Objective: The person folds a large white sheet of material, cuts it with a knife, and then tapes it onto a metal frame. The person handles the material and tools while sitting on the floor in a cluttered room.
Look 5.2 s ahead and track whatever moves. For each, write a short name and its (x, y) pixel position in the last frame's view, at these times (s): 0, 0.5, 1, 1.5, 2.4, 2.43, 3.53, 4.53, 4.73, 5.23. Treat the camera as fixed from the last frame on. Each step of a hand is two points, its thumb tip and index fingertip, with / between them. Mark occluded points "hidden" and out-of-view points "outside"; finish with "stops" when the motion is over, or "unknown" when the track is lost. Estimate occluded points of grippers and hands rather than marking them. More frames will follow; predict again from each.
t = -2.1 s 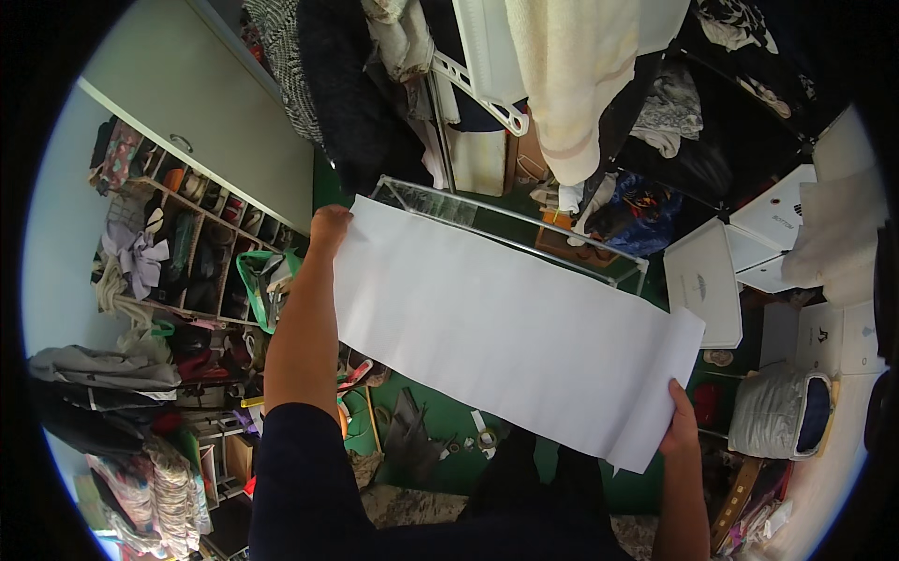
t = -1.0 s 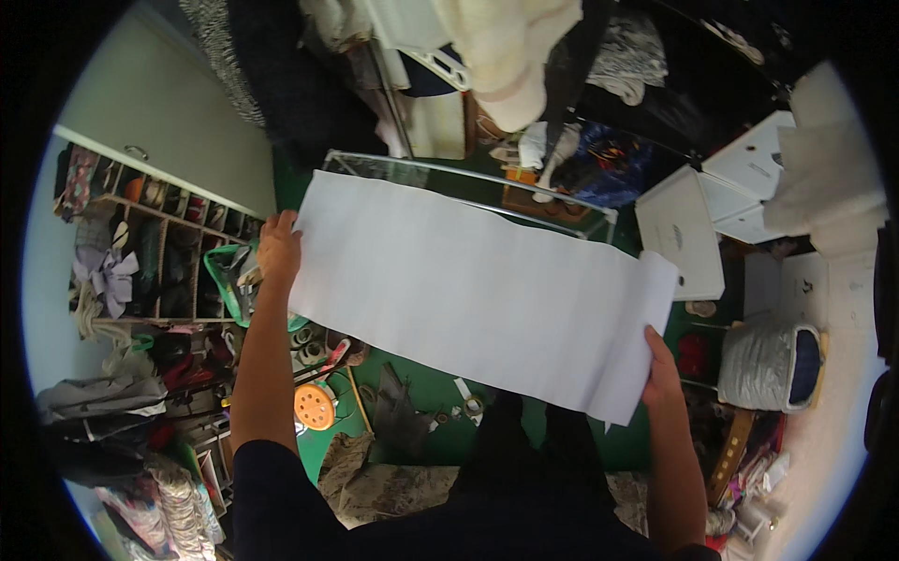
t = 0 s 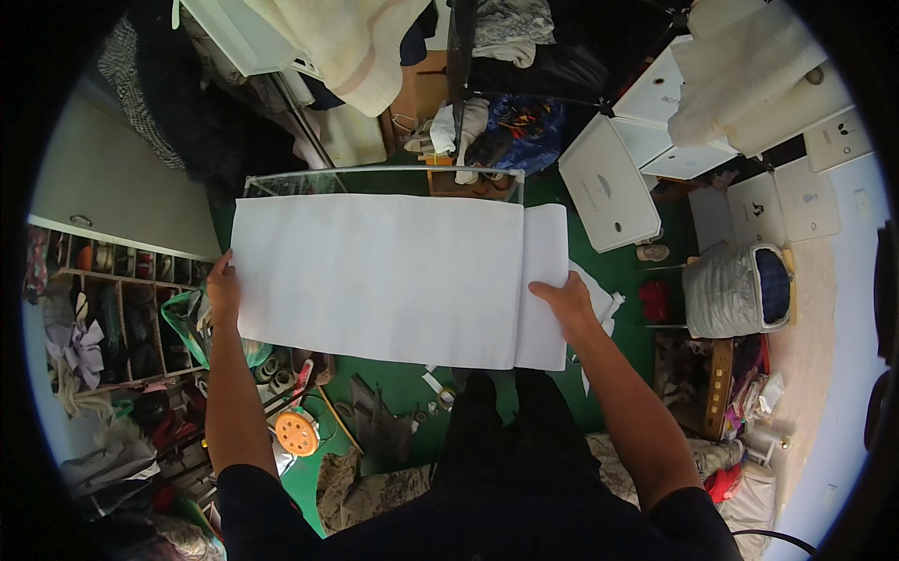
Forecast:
white sheet roll: (400, 280) (397, 281) (399, 282) (388, 276) (381, 284) (384, 280) (405, 282) (393, 277) (399, 272) (399, 287)
left hand: (229, 267)/(231, 252) (229, 268)/(229, 251) (230, 266)/(230, 249) (234, 267)/(234, 250) (235, 271)/(236, 255) (235, 270)/(236, 255) (226, 278)/(228, 264) (228, 283)/(223, 267) (223, 280)/(216, 270) (204, 337)/(195, 328)
right hand: (533, 285)/(551, 278) (539, 272)/(543, 276) (565, 270)/(539, 271) (566, 250)/(538, 253) (563, 228)/(537, 230) (564, 228)/(540, 230) (552, 215)/(529, 209) (553, 213)/(534, 210) (555, 215)/(537, 207) (563, 250)/(546, 214)

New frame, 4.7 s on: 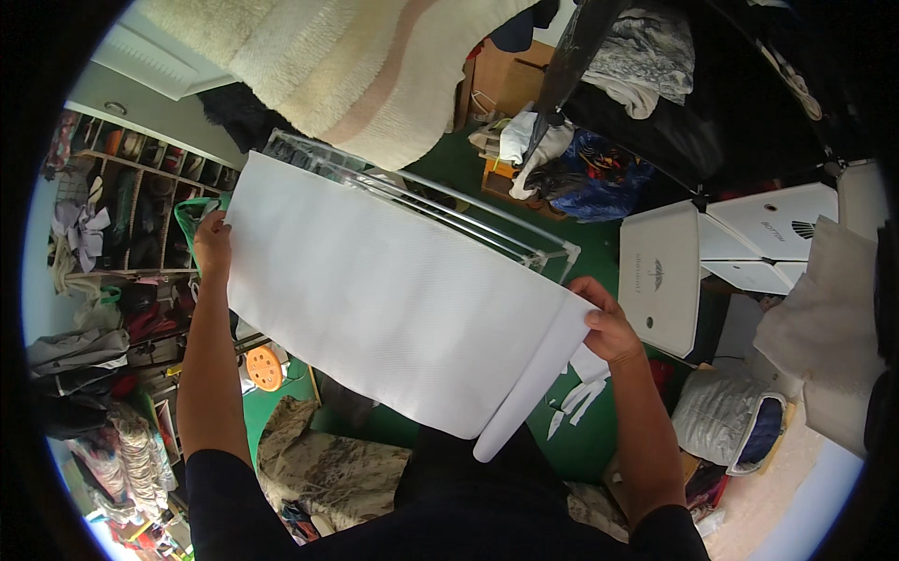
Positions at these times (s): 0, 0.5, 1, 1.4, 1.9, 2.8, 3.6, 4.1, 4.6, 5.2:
white sheet roll: (398, 302) (389, 324) (375, 371) (370, 428) (398, 559) outside (395, 512) (402, 465) (400, 423) (421, 397)
left hand: (225, 226)/(221, 213) (191, 280)/(186, 267) (219, 376)/(211, 366) (272, 441)/(255, 437) outside outside (447, 523)/(441, 523) (439, 463)/(435, 462) (431, 413)/(428, 413) (417, 382)/(416, 382)
right hand: (587, 317)/(574, 292) (572, 377)/(575, 326) (527, 446)/(525, 401) (482, 520)/(466, 496) outside/(434, 560) outside (468, 528)/(446, 523) (455, 463)/(438, 459) (446, 412)/(431, 409) (438, 386)/(430, 379)

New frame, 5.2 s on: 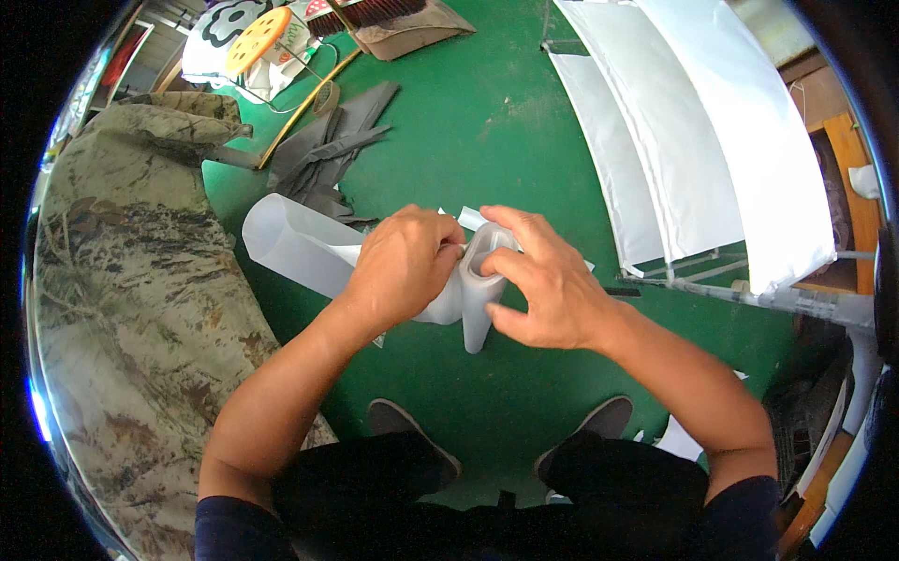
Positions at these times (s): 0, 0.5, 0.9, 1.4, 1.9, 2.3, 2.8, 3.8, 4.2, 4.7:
white sheet roll: (421, 292) (429, 280) (429, 285) (412, 283) (411, 314) (420, 319) (425, 327) (436, 328) stops
left hand: (453, 250)/(450, 246) (427, 243)/(420, 240) (413, 243)/(404, 241) (409, 225)/(402, 220) (413, 259)/(410, 254) (442, 254)/(438, 250) (462, 266)/(460, 265) (458, 265)/(457, 264) (456, 264)/(455, 261) (463, 266)/(462, 264)
right hand: (492, 309)/(496, 272) (501, 248)/(521, 228) (498, 239)/(493, 212) (471, 195)/(477, 193) (472, 231)/(480, 230) (497, 240)/(505, 238) (514, 262)/(519, 260) (594, 314)/(601, 310) (629, 301)/(639, 289) (568, 294)/(573, 292)

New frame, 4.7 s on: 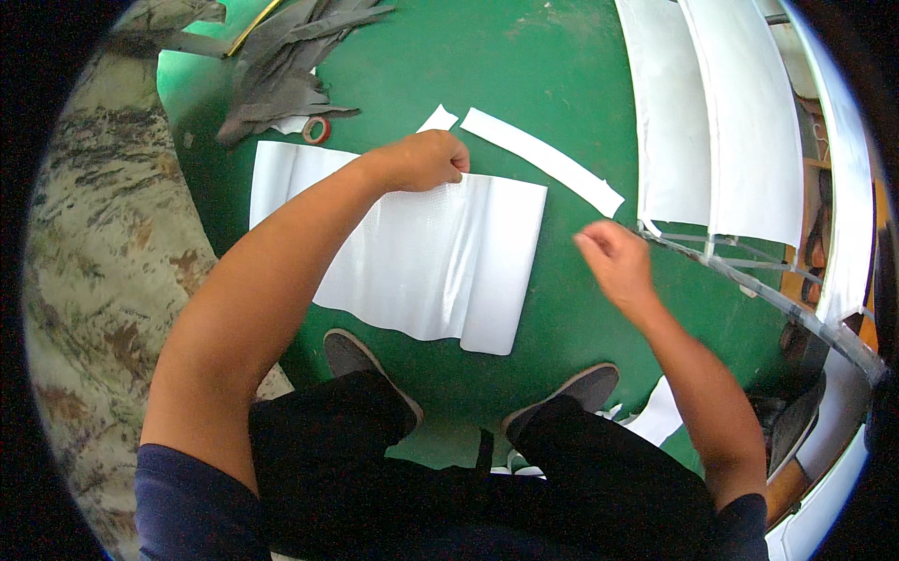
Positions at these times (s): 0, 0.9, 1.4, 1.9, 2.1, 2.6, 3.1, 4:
white sheet roll: (413, 255) (417, 262) (400, 237) (421, 304) (427, 312) (439, 312) (444, 311) (474, 277)
left hand: (457, 180)/(455, 178) (487, 187)/(487, 184) (487, 229)/(497, 227) (499, 230)/(499, 227) (506, 249)/(503, 244) (505, 257)/(510, 245) (509, 255)/(512, 249) (557, 183)/(556, 185)
right hand: (581, 240)/(586, 238) (489, 198)/(497, 208) (501, 233)/(505, 241) (504, 240)/(507, 249) (508, 259)/(510, 266) (513, 269)/(513, 273) (515, 263)/(515, 268) (557, 354)/(565, 350)

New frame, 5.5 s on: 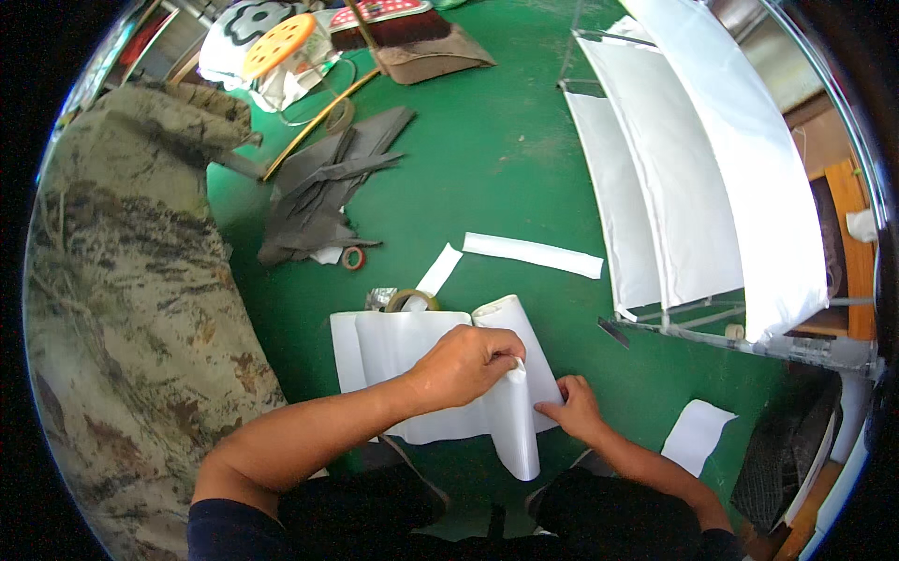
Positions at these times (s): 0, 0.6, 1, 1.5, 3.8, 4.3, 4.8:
white sheet roll: (464, 400) (423, 324) (422, 319) (431, 308) (454, 301) stops
left hand: (511, 361)/(515, 358) (361, 248)/(368, 246) (376, 229)/(382, 226) (363, 199)/(370, 198) (366, 277)/(372, 276) (362, 277)/(367, 275) (360, 272)/(364, 273)
right hand: (537, 409)/(557, 388) (498, 260)/(500, 246) (541, 294)/(543, 290) (488, 342)/(476, 338) (563, 273)/(564, 250) (562, 274)/(563, 265) (561, 272)/(564, 272)

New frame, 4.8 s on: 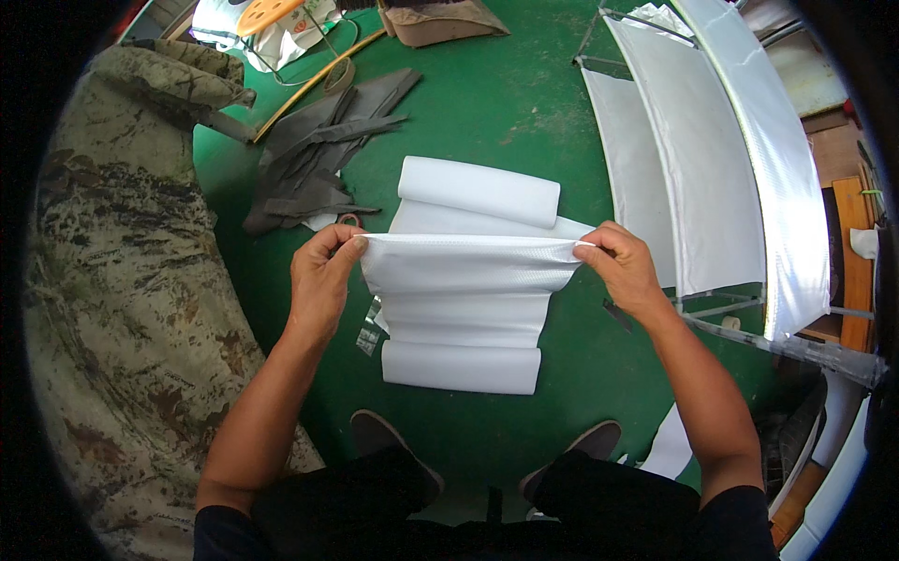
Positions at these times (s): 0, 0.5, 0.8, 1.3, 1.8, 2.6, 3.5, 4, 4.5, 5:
white sheet roll: (469, 272) (467, 271) (461, 279) (451, 286) (452, 285) (459, 287) (466, 283) (468, 284) (470, 290) (477, 284)
left hand: (362, 241)/(367, 241) (367, 234)/(373, 237) (380, 239)/(385, 243) (385, 243)/(391, 248) (402, 251)/(402, 240) (404, 254)/(404, 252) unknown
right hand: (578, 251)/(581, 251) (577, 255)/(580, 257) (545, 265)/(552, 228) (427, 256)/(436, 243) (425, 254)/(438, 249) (441, 264)/(451, 251) (478, 270)/(486, 264) (472, 270)/(483, 269) (467, 281)/(478, 276) (532, 298)/(537, 279)

